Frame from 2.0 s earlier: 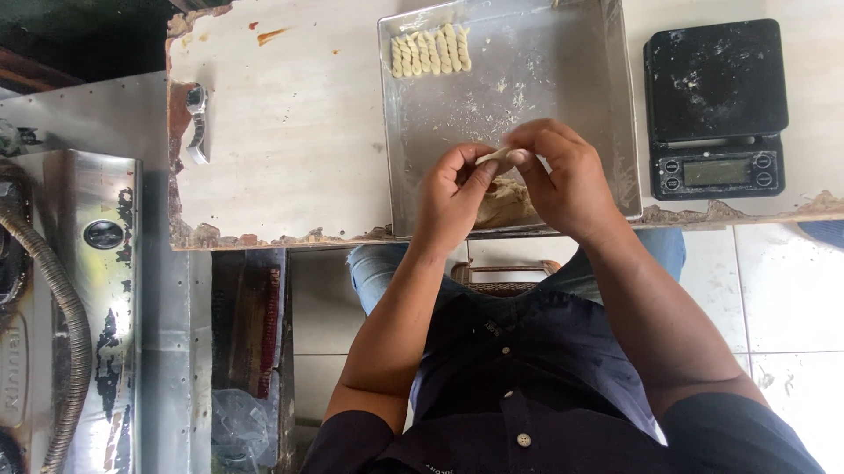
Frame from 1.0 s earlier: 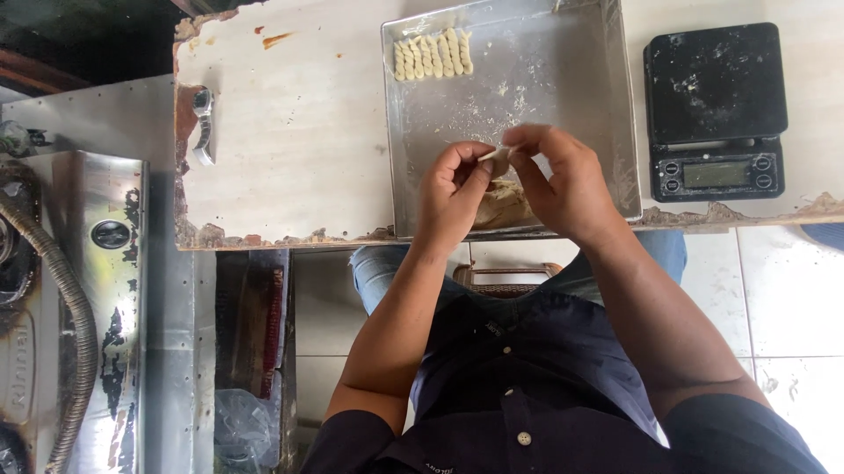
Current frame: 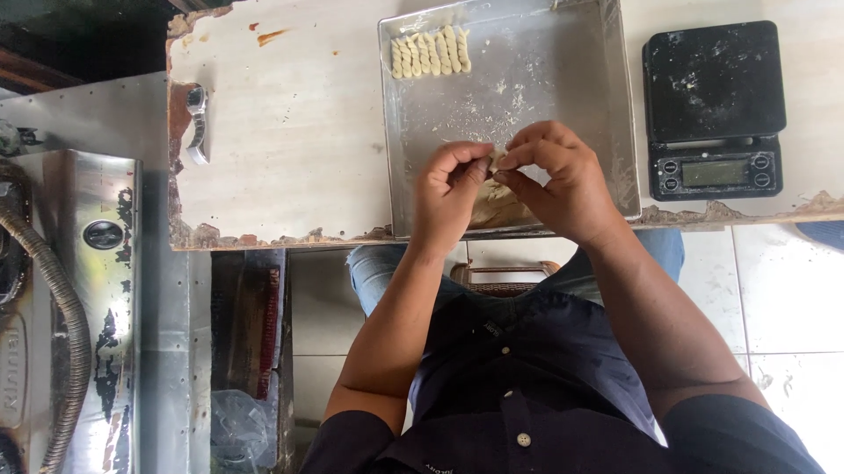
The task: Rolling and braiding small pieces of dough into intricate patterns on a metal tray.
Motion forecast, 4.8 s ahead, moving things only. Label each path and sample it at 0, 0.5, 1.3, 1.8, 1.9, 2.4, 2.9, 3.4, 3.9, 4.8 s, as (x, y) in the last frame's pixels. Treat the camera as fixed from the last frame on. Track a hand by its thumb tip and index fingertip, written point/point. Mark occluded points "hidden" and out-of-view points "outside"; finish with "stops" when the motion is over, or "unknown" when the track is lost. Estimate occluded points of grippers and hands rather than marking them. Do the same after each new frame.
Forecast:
small piece of dough: (494, 162) (510, 158) (500, 161) (500, 160) (505, 157) (505, 164) (503, 155) (506, 154) (498, 153) (525, 137)
left hand: (487, 157)/(490, 146) (506, 178)/(502, 149) (492, 164)/(497, 153) (493, 161)/(494, 150) (492, 160)/(497, 149) (496, 164)/(488, 141) (498, 170)/(490, 138) (497, 165)/(497, 147) (487, 161)/(491, 147) (382, 144)/(440, 119)
right hand: (503, 172)/(505, 166) (511, 157)/(516, 151) (500, 173)/(499, 157) (509, 163)/(505, 152) (505, 169)/(504, 143) (501, 175)/(503, 146) (511, 159)/(513, 149) (507, 164)/(507, 149) (503, 163)/(501, 158) (527, 143)/(541, 120)

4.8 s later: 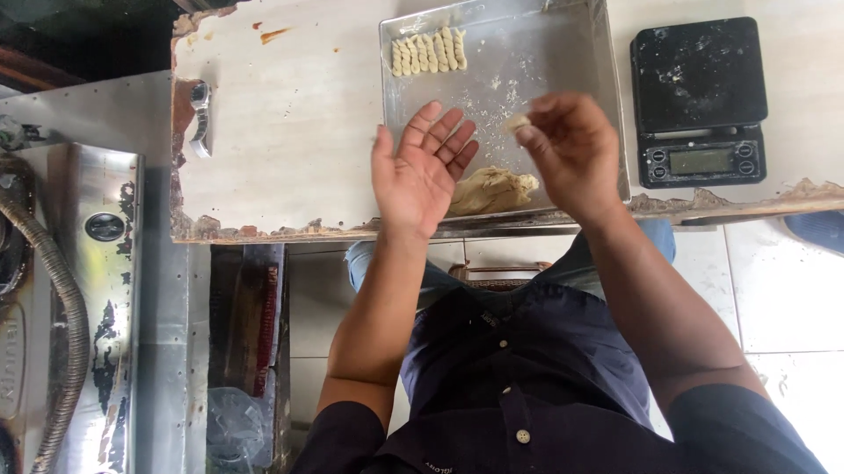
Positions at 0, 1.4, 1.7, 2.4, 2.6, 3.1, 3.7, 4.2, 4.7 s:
small piece of dough: (517, 124) hidden hidden hidden hidden hidden (514, 327) hidden hidden
left hand: (380, 131)/(436, 107) (450, 298)/(500, 254) (439, 374)/(440, 289) (424, 308)/(476, 217) (421, 307)/(486, 220) (433, 320)/(478, 224) (464, 388)/(486, 266) (488, 367)/(482, 239) (497, 396)/(506, 270)
right hand: (519, 129)/(532, 107) (463, 346)/(455, 269) (470, 345)/(472, 254) (498, 405)/(494, 299) (504, 356)/(507, 262) (495, 431)/(473, 308) (538, 365)/(538, 252) (553, 442)/(530, 315) (570, 389)/(560, 264)

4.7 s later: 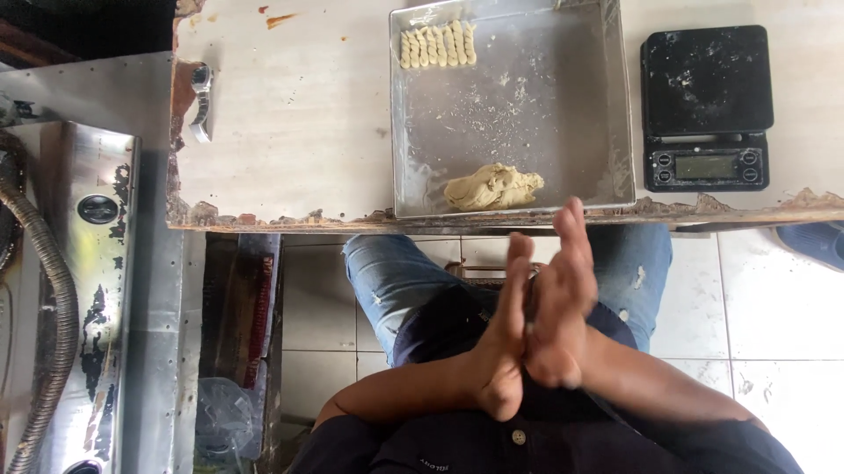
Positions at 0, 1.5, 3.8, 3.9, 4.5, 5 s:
left hand: (498, 392)/(510, 267) (458, 263)/(533, 256) (505, 276)/(527, 250) (485, 376)/(487, 251) (492, 277)/(518, 248) (494, 372)/(485, 255)
right hand: (571, 387)/(567, 262) (574, 390)/(568, 262) (565, 400)/(551, 280) (557, 390)/(544, 271) (554, 402)/(537, 285) (537, 383)/(513, 268)

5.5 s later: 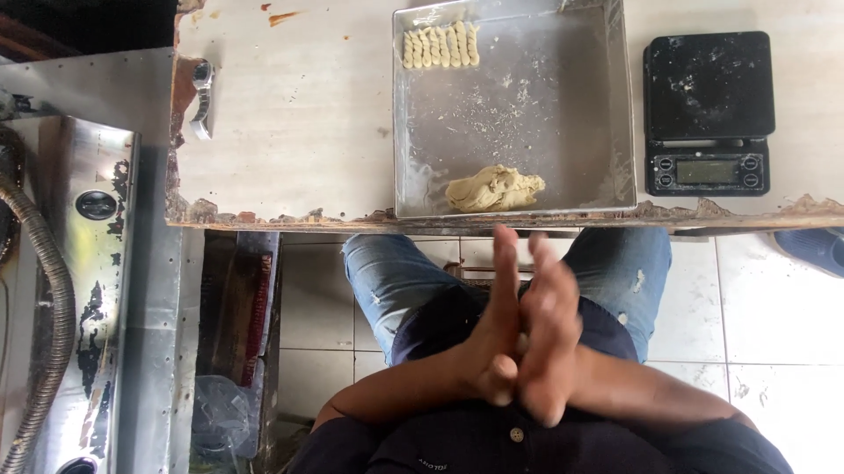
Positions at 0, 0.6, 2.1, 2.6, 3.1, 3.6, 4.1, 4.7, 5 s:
left hand: (505, 345)/(510, 261) (504, 367)/(501, 261) (500, 264)/(513, 254) (488, 350)/(493, 253) (457, 282)/(530, 268) (463, 266)/(528, 258) (447, 333)/(465, 270) (456, 301)/(498, 250) (455, 259)/(530, 251)
right hand: (552, 410)/(535, 297) (544, 422)/(522, 309) (551, 391)/(537, 285) (525, 389)/(516, 282) (468, 384)/(443, 299) (454, 391)/(428, 321) (449, 397)/(433, 310) (454, 387)/(439, 293) (445, 387)/(429, 294)

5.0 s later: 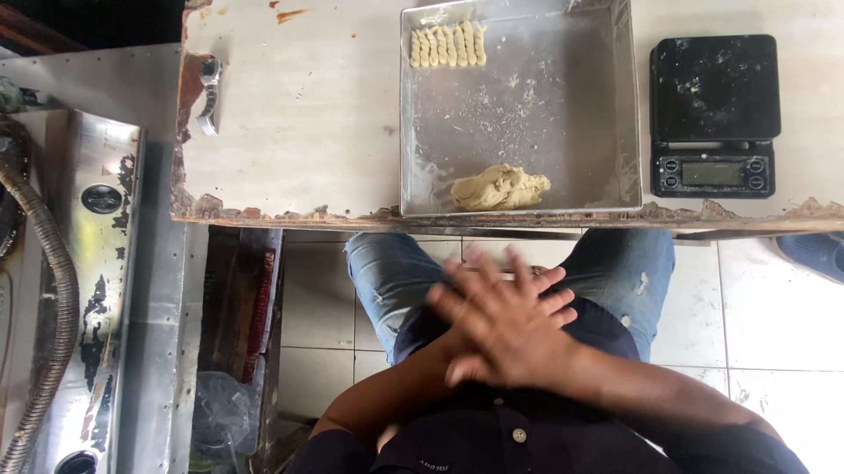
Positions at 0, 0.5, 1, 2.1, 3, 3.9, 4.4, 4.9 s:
left hand: (460, 260)/(533, 253) (469, 262)/(538, 255) (471, 311)/(514, 246) (453, 267)/(512, 244) (464, 312)/(478, 246) (485, 334)/(506, 260) (524, 421)/(475, 279) (515, 407)/(511, 269)
right hand: (449, 387)/(434, 294) (453, 391)/(444, 298) (461, 362)/(454, 268) (467, 368)/(463, 278) (506, 378)/(480, 273) (538, 341)/(529, 234) (625, 330)/(562, 257) (563, 361)/(570, 232)

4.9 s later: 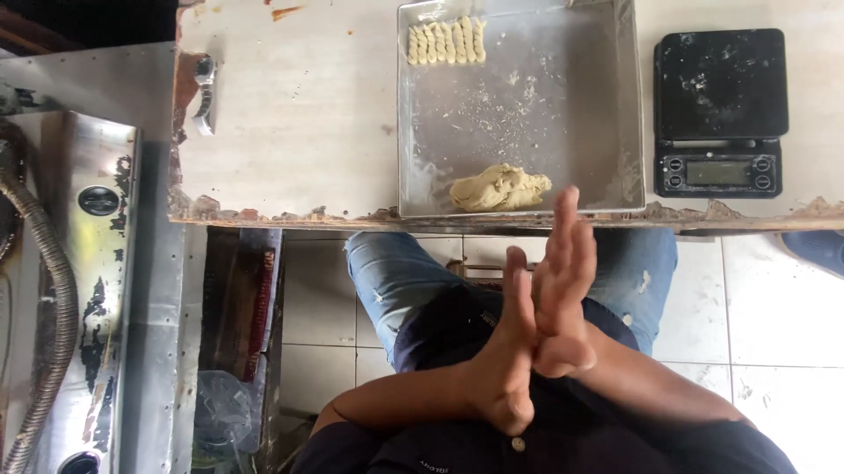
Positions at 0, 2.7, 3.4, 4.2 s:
small piece of dough: hidden (507, 326) (511, 319) (495, 303)
left hand: (511, 414)/(507, 272) (453, 356)/(497, 250) (461, 360)/(502, 243) (441, 313)/(494, 203)
right hand: (560, 367)/(568, 235) (542, 347)/(568, 223) (550, 322)/(580, 193) (519, 304)/(541, 172)

